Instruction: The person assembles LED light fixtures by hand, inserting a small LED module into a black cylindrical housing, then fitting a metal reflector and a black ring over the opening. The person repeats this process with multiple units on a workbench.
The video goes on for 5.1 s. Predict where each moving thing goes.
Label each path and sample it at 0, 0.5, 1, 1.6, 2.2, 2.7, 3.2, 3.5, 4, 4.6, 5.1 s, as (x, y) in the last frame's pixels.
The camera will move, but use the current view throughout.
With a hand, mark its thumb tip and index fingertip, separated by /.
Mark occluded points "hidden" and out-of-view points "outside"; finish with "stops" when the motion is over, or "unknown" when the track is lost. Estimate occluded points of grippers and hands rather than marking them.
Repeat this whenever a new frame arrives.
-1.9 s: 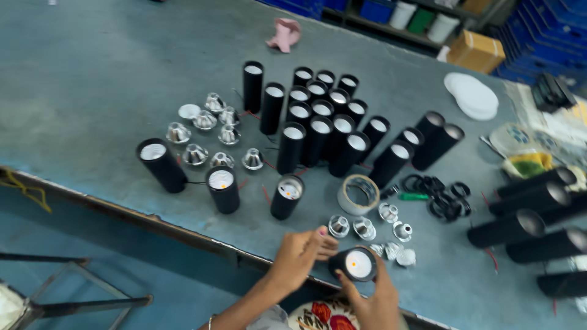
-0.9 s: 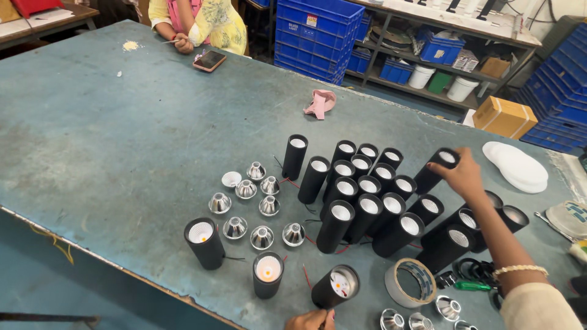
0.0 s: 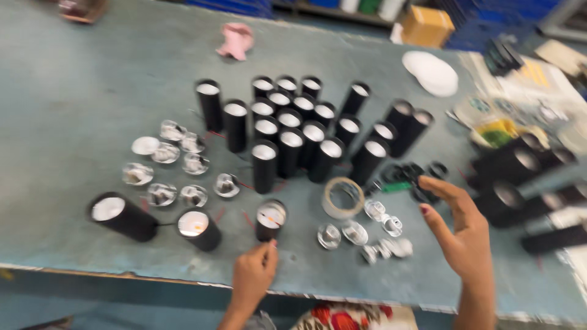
black cylindrical housing: (495, 203) (495, 203) (491, 198) (437, 257) (351, 297) (345, 302) stops
small metal reflector: (401, 248) (394, 242) (393, 239) (399, 236) (421, 244) (373, 304) (355, 308) (354, 308) stops
left hand: (273, 245)/(271, 251) (282, 242)/(283, 252) (490, 206)/(478, 160) (452, 271)/(444, 236) (366, 316)/(357, 281) (362, 323)/(349, 283) stops
right hand: (423, 208)/(430, 186) (399, 247)/(404, 234) (409, 244)/(408, 234) (403, 247)/(410, 234) (417, 250)/(430, 238) (379, 327)/(370, 283) outside/(345, 286) outside/(349, 288) outside/(354, 287) (361, 324)/(355, 295) (358, 322)/(349, 293)

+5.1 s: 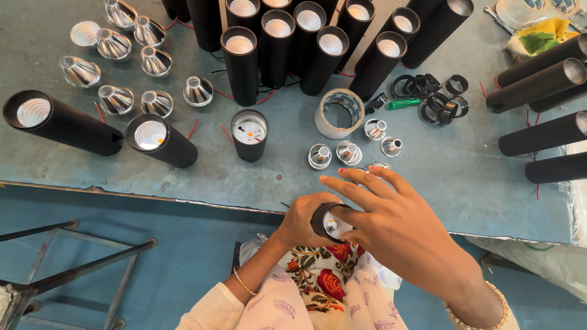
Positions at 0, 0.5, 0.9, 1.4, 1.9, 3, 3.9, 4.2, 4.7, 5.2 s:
right hand: (344, 241)/(337, 211) (338, 243)/(339, 227) (346, 234)/(332, 211) (350, 238)/(341, 227) (344, 241)/(333, 213) (350, 234)/(338, 211) (345, 236)/(337, 207) (342, 236)/(338, 209) (350, 238)/(338, 217) (350, 235)/(338, 211)

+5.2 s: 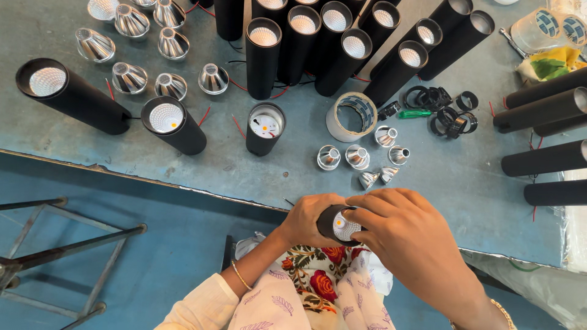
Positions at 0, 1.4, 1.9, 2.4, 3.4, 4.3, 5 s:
black plastic ring: hidden hidden (453, 123) (466, 121) (426, 190) (369, 229) (355, 228)
right hand: (358, 237)/(348, 212) (401, 232)/(384, 209) (440, 133)/(463, 118) (454, 132)/(482, 115) (424, 202)/(428, 193) (375, 255)/(370, 205) (353, 254)/(352, 201)

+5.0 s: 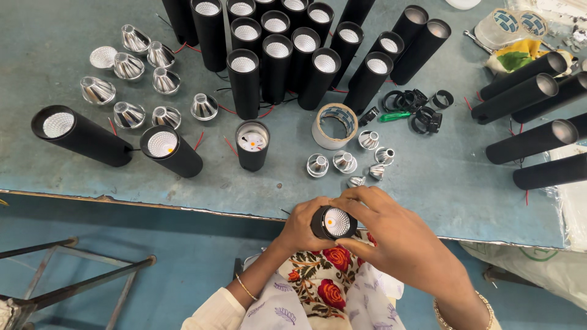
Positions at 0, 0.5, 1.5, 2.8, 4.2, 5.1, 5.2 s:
black cylindrical housing: (330, 223) (331, 223) (329, 223) (332, 218) (332, 214) (336, 212) (337, 212)
black plastic ring: (338, 223) (338, 223) (335, 223) (333, 216) (331, 212) (335, 209) (337, 209)
left hand: (341, 242)/(333, 206) (341, 244)/(332, 205) (339, 242)/(331, 203) (342, 235)/(330, 200) (328, 199)/(335, 200) stops
right hand: (339, 247)/(333, 199) (341, 246)/(328, 200) (343, 242)/(330, 201) (325, 227)/(325, 194) (345, 206)/(341, 194) (348, 210)/(346, 214) (349, 210)/(348, 214)

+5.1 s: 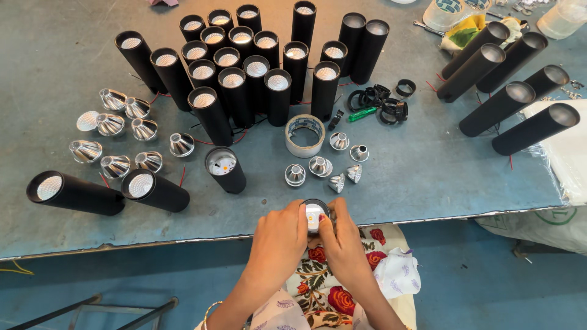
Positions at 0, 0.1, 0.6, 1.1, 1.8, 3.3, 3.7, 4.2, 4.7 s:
black cylindrical housing: (314, 218) (315, 218) (310, 218) (312, 221) (308, 221) (172, 102) stops
black cylindrical housing: (535, 129) (535, 129) (535, 129) (535, 129) (535, 129) (535, 129) (535, 129) (538, 119) (422, 183)
small metal reflector: (314, 217) (315, 217) (312, 217) (313, 220) (306, 221) (165, 87) stops
black plastic ring: (314, 215) (315, 215) (311, 217) (313, 220) (307, 220) (164, 85) stops
left hand: (305, 208)/(303, 214) (305, 207)/(304, 210) (302, 212)/(302, 212) (304, 210)/(305, 206) (330, 244)/(309, 205) (229, 126)/(215, 69) outside (371, 318)/outside (348, 230)/(327, 168)
right hand: (323, 214)/(324, 218) (324, 214)/(326, 218) (320, 208)/(324, 224) (323, 216)/(322, 217) (342, 200)/(318, 210) (392, 167)/(378, 178) (396, 175)/(383, 185) (525, 125)/outside (416, 204)/(440, 168)

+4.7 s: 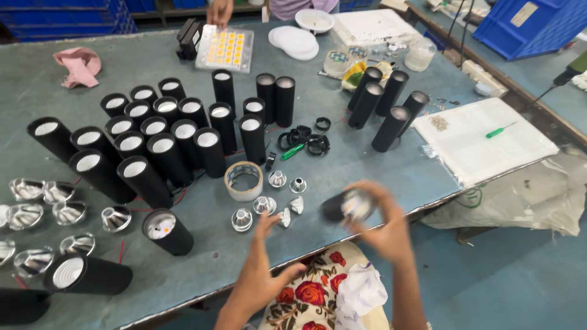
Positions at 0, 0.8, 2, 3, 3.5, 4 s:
black cylindrical housing: (348, 205) (247, 259) (233, 257) stops
small metal reflector: (297, 205) (297, 205) (281, 264) (273, 266) stops
left hand: (299, 264)/(267, 211) (287, 284)/(283, 251) (289, 283)/(282, 250) stops
right hand: (352, 224)/(362, 188) (299, 253)/(290, 224) (287, 287)/(267, 250) (283, 279)/(270, 259) (284, 279)/(276, 269) (285, 275)/(268, 255)

